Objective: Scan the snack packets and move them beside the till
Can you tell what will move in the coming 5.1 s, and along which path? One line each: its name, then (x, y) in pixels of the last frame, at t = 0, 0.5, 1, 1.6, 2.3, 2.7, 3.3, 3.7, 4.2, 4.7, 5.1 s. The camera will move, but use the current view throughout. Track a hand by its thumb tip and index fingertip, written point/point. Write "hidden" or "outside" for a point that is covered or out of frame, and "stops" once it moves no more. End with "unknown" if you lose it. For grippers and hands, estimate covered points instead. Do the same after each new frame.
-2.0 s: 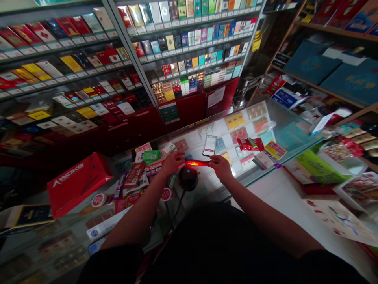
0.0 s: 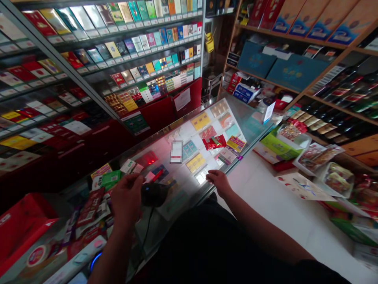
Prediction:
slim green candy stick pack: (215, 141) (215, 141) (215, 141) (216, 141) (226, 144) (217, 149) (190, 161) (175, 167) (161, 173) (157, 175) (157, 175)
left hand: (143, 176)/(141, 176) (204, 162)/(202, 160) (219, 148)/(217, 135) (221, 145)/(218, 136) (227, 145)/(228, 142) (216, 150)/(213, 147) (183, 163)/(183, 161) (164, 171)/(168, 167) (144, 175)/(150, 172) (140, 177)/(147, 177) (142, 179)/(146, 175)
right hand: (207, 174)/(208, 172) (228, 160)/(228, 160) (230, 150)/(230, 152) (231, 147)/(230, 148) (236, 138)/(232, 140) (226, 143)/(225, 146) (196, 156)/(199, 156) (181, 164)/(184, 164) (166, 171)/(170, 169) (160, 175)/(165, 172) (160, 174)/(165, 171)

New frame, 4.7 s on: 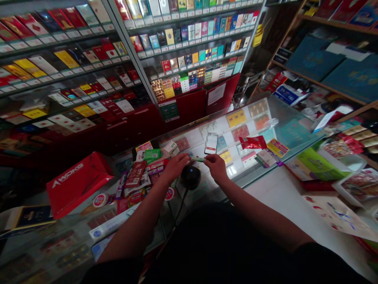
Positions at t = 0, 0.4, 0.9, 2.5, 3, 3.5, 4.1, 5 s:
slim green candy stick pack: (198, 159) (198, 159) (195, 161) (156, 165) (157, 164) hidden hidden hidden
red snack pouch: (253, 143) (253, 143) (253, 143) (253, 143) (253, 143) (253, 143) (253, 143) (243, 142)
left hand: (189, 156)/(192, 158) (190, 158)/(191, 157) (192, 161)/(191, 157) (156, 170)/(152, 168) (159, 163)/(152, 161) (190, 162)/(188, 163) (232, 154)/(229, 157) (238, 157)/(236, 157)
right hand: (203, 160)/(206, 158) (203, 159)/(206, 157) (200, 158)/(202, 158) (233, 175)/(232, 176) (233, 175)/(232, 176) (234, 175)/(232, 176) (261, 156)/(258, 156) (257, 135)/(252, 136)

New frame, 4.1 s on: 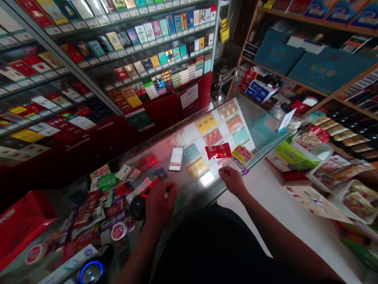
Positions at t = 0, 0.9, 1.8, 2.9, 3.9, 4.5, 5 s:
red snack pouch: (218, 151) (205, 157) (184, 171) (161, 176) (153, 175) (110, 182) (93, 208)
left hand: (175, 186)/(175, 187) (188, 184)/(189, 182) (176, 177)/(177, 177) (146, 183)/(146, 177) (135, 185)/(138, 181) (88, 198)/(90, 197) (78, 212)/(78, 214)
right hand: (221, 172)/(219, 172) (215, 150)/(211, 151) (187, 178)/(186, 176) (161, 187)/(161, 179) (150, 188)/(152, 182) (147, 191)/(152, 186) (173, 197)/(177, 192)

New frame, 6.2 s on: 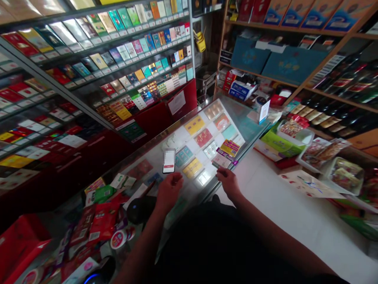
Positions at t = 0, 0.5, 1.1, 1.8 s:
slim dark candy stick pack: (217, 166) (217, 166) (216, 172) (178, 177)
left hand: (182, 180)/(181, 176) (212, 166)/(211, 160) (211, 171)/(211, 166) (164, 178)/(168, 173)
right hand: (217, 173)/(217, 171) (227, 170)/(227, 170) (223, 172)/(221, 171) (184, 185)/(186, 173)

